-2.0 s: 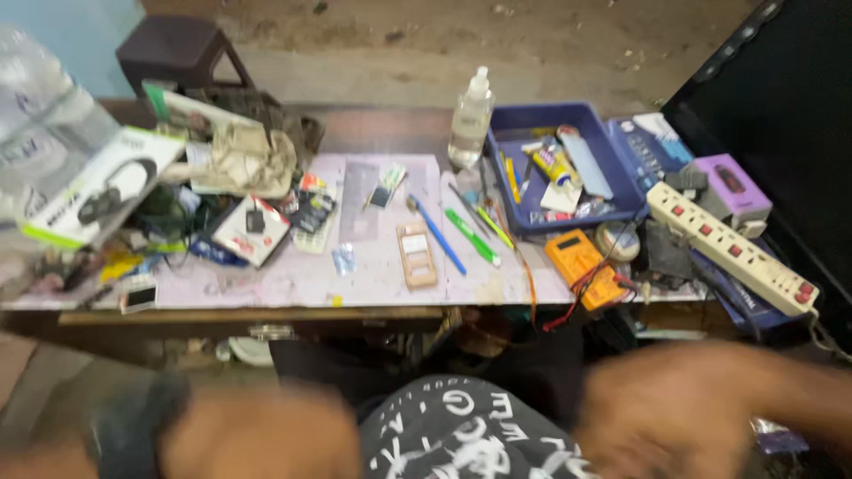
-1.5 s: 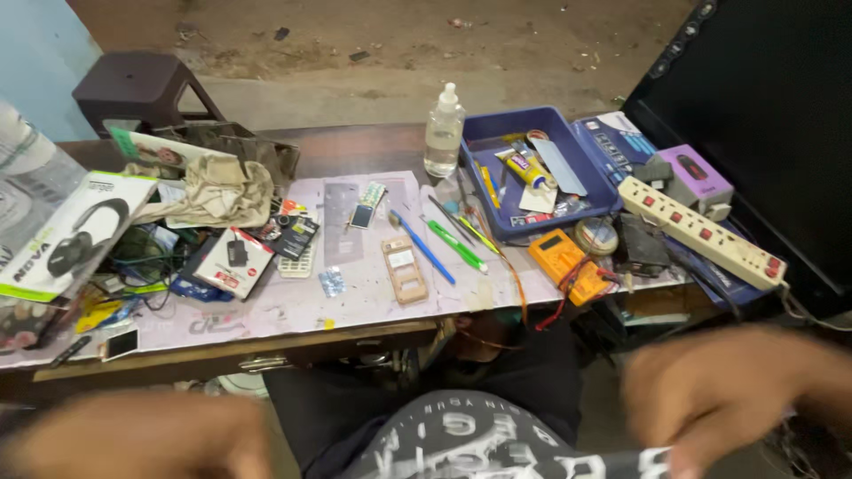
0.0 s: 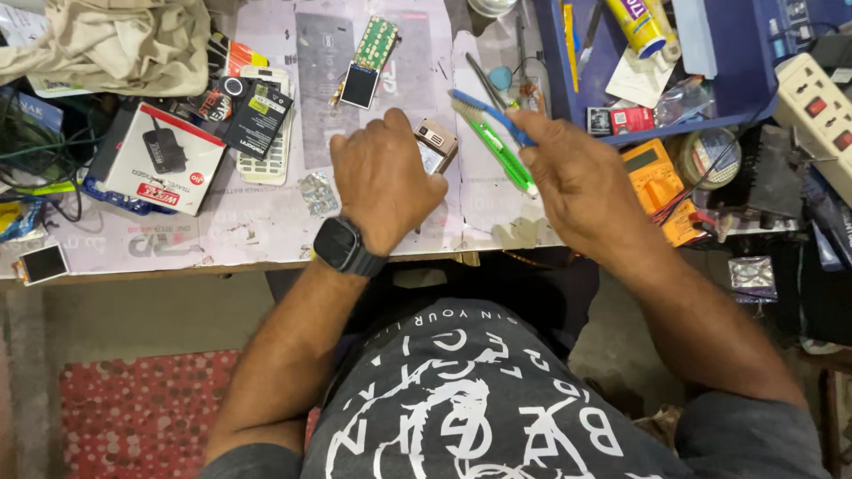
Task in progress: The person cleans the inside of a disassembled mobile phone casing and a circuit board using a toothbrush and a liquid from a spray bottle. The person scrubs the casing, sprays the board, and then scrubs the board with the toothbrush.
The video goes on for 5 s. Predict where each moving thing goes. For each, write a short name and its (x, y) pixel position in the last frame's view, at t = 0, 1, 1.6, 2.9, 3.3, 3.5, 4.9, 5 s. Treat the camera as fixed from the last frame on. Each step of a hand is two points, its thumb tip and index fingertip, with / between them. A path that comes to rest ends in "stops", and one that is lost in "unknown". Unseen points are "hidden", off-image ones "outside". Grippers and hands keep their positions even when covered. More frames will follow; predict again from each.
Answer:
beige phone casing: (430, 150) (430, 169) (431, 168) (431, 201) (426, 199) (423, 200) (422, 213) (422, 217)
blue toothbrush: (513, 129) (522, 155) (527, 173) (505, 172) (500, 173) (497, 173) (492, 189) (511, 164)
left hand: (427, 176)/(400, 141) (435, 174)/(441, 117) (426, 203)/(429, 142) (459, 231)/(415, 153) (453, 229)/(404, 141) (453, 229)/(403, 143) (436, 222)/(441, 177) (436, 225)/(443, 175)
right hand: (524, 157)/(517, 114) (541, 175)/(505, 148) (494, 207)/(485, 172) (463, 199)/(459, 193) (459, 202)/(456, 195) (459, 203)/(456, 196) (518, 216)/(472, 178) (521, 204)/(477, 168)

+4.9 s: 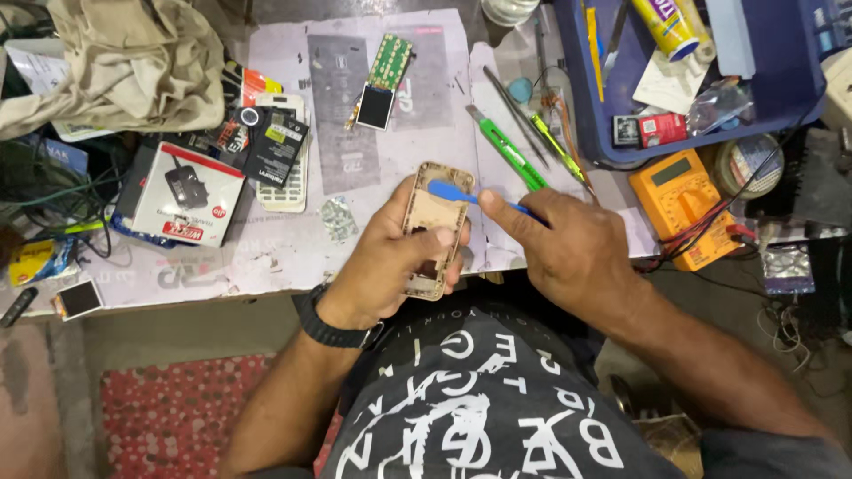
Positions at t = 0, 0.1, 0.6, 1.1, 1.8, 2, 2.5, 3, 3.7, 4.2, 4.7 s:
beige phone casing: (434, 229) (434, 233) (442, 233) (443, 231) (446, 208) (447, 202) (444, 208) (432, 194) (433, 194) (438, 180) (414, 148)
blue toothbrush: (506, 206) (525, 181) (513, 198) (512, 191) (483, 222) (491, 217) (489, 223) (497, 195) (498, 189) (456, 240) (455, 236)
left hand: (448, 234)/(453, 185) (449, 237)/(454, 182) (456, 237)/(462, 176) (421, 175)/(478, 199) (372, 135)/(488, 161) (375, 134)/(485, 154) (378, 136)/(482, 154) (352, 123)/(469, 135) (358, 130)/(464, 140) (362, 111)/(462, 134) (368, 125)/(449, 129)
right hand: (535, 223)/(486, 187) (537, 211)/(490, 178) (541, 221)/(494, 183) (541, 217)/(494, 186) (526, 227)/(481, 195) (520, 219)/(467, 188) (529, 232)/(494, 205) (515, 216)/(474, 186) (510, 231)/(468, 201) (492, 239)/(443, 218) (489, 248)/(436, 223)

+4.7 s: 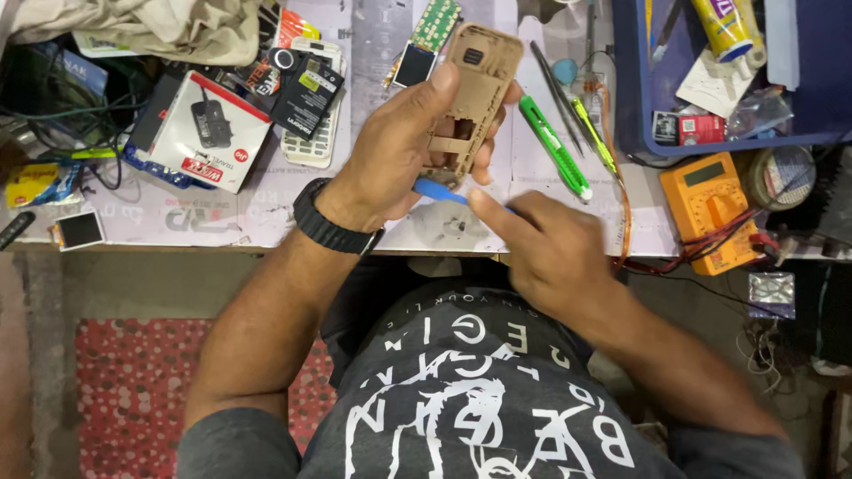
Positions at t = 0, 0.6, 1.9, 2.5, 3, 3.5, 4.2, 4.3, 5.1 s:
beige phone casing: (469, 106) (433, 101) (448, 124) (449, 139) (449, 151) (450, 152) (454, 154) (452, 152) (423, 119)
blue toothbrush: (490, 206) (531, 198) (528, 171) (529, 179) (559, 145) (563, 138) (537, 145) (516, 175) (467, 416)
left hand: (431, 73)/(503, 94) (374, 67)/(474, 86) (416, 76)/(475, 107) (429, 79)/(486, 126) (434, 87)/(489, 141) (431, 91)/(486, 141) (402, 81)/(492, 123) (404, 80)/(485, 123) (392, 69)/(455, 102)
right hand: (520, 224)/(476, 189) (535, 215)/(511, 185) (539, 198)/(499, 168) (542, 190)/(503, 167) (573, 175)/(529, 143) (582, 166)/(539, 127) (542, 180)/(515, 146) (547, 188)/(515, 151) (508, 470)/(432, 394)

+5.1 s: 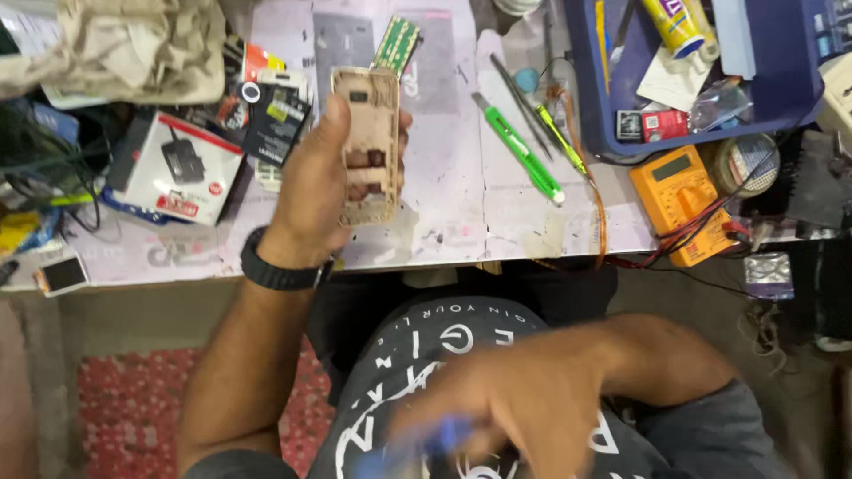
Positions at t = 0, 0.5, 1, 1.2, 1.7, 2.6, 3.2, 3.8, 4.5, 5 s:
beige phone casing: (366, 146) (345, 156) (461, 179) (447, 192) stops
blue toothbrush: (433, 439) (469, 247) (507, 169) (506, 173) (496, 183) (485, 200) stops
green circuit board with screen: (394, 51) (394, 51) (394, 51) (394, 51) (394, 51) (394, 51) (383, 65) (374, 84) (352, 102) (327, 117)
left hand: (328, 103)/(402, 125) (358, 140)/(373, 132) (464, 166)/(439, 155) (437, 170)/(405, 160) (468, 429)/(494, 367) (342, 262)/(327, 245) (322, 221)/(299, 213) (321, 218)/(300, 212) (345, 119)/(376, 117) (328, 108)/(334, 115)
right hand: outside/(396, 421) (460, 292)/(454, 270) (509, 190)/(516, 170) (507, 195)/(517, 168) (476, 176)/(478, 143) (400, 123)/(374, 98) (402, 44)/(365, 33) (418, 90)/(369, 42) (393, 98)/(356, 78) (382, 165)/(362, 154)

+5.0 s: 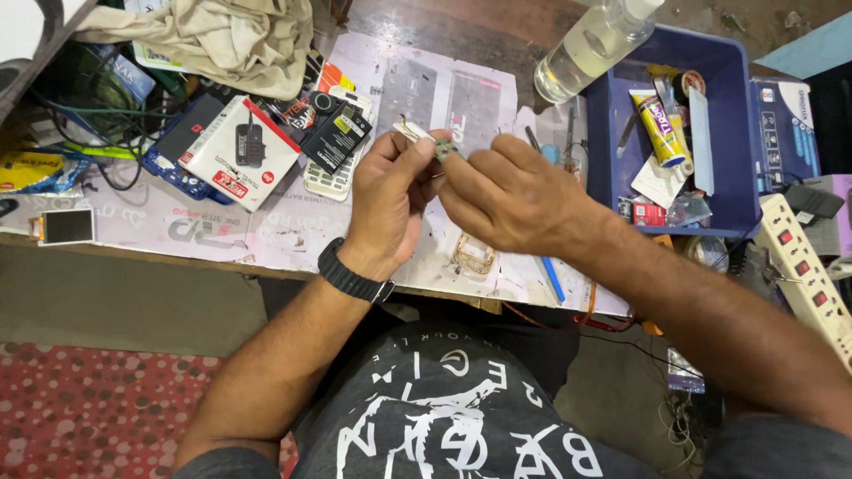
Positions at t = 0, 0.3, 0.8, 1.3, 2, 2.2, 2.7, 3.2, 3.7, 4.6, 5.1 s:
green circuit board with screen: (437, 146) (459, 163) (462, 174) (465, 179) (472, 180) (472, 180) (474, 184) (472, 182) (472, 183) (476, 187) (469, 187)
left hand: (424, 140)/(422, 146) (442, 180)/(446, 141) (439, 203)/(439, 152) (441, 213)/(442, 156) (448, 209)/(443, 152) (447, 211)/(444, 153) (451, 214)/(448, 166) (444, 214)/(444, 155) (445, 216)/(441, 152) (462, 221)/(455, 172) (449, 218)/(455, 174)
right hand: (463, 196)/(456, 183) (482, 200)/(477, 197) (469, 236)/(531, 193) (472, 229)/(534, 193) (471, 230)/(528, 195) (471, 235)/(528, 201) (472, 241)/(529, 203) (470, 243)/(528, 209) (471, 243)/(530, 213) (460, 235)/(495, 219) (471, 247)/(494, 242)

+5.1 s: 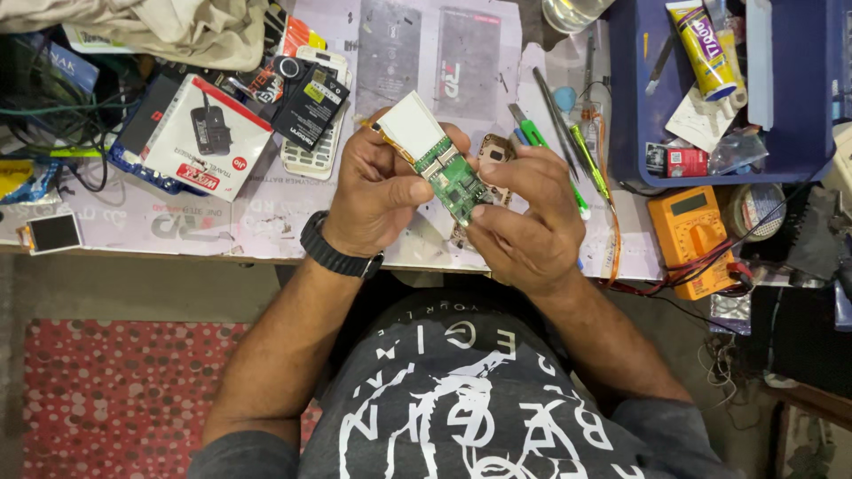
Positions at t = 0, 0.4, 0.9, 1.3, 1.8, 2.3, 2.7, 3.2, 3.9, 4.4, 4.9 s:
green circuit board with screen: (435, 158) (427, 159) (427, 159) (426, 158) (425, 159) (426, 159) (427, 158) (429, 157) (435, 159) (445, 142) (418, 124)
clear spray bottle: (575, 12) (575, 12) (575, 12) (575, 12) (575, 12) (575, 12) (575, 12) (575, 12) (575, 12) (575, 12) outside
left hand: (427, 191)/(433, 134) (412, 191)/(428, 126) (409, 193)/(423, 128) (409, 189)/(421, 130) (408, 186)/(419, 128) (408, 184)/(418, 118) (411, 183)/(422, 116) (413, 184)/(422, 128) (424, 186)/(429, 121) (438, 166)/(438, 121) (404, 148)/(405, 108)
right hand: (461, 218)/(483, 215) (455, 219)/(470, 216) (453, 212)/(469, 210) (449, 216)/(468, 214) (449, 216)/(469, 214) (448, 216)/(467, 216) (448, 217)/(466, 213) (452, 210)/(471, 211) (476, 218)/(500, 205) outside outside

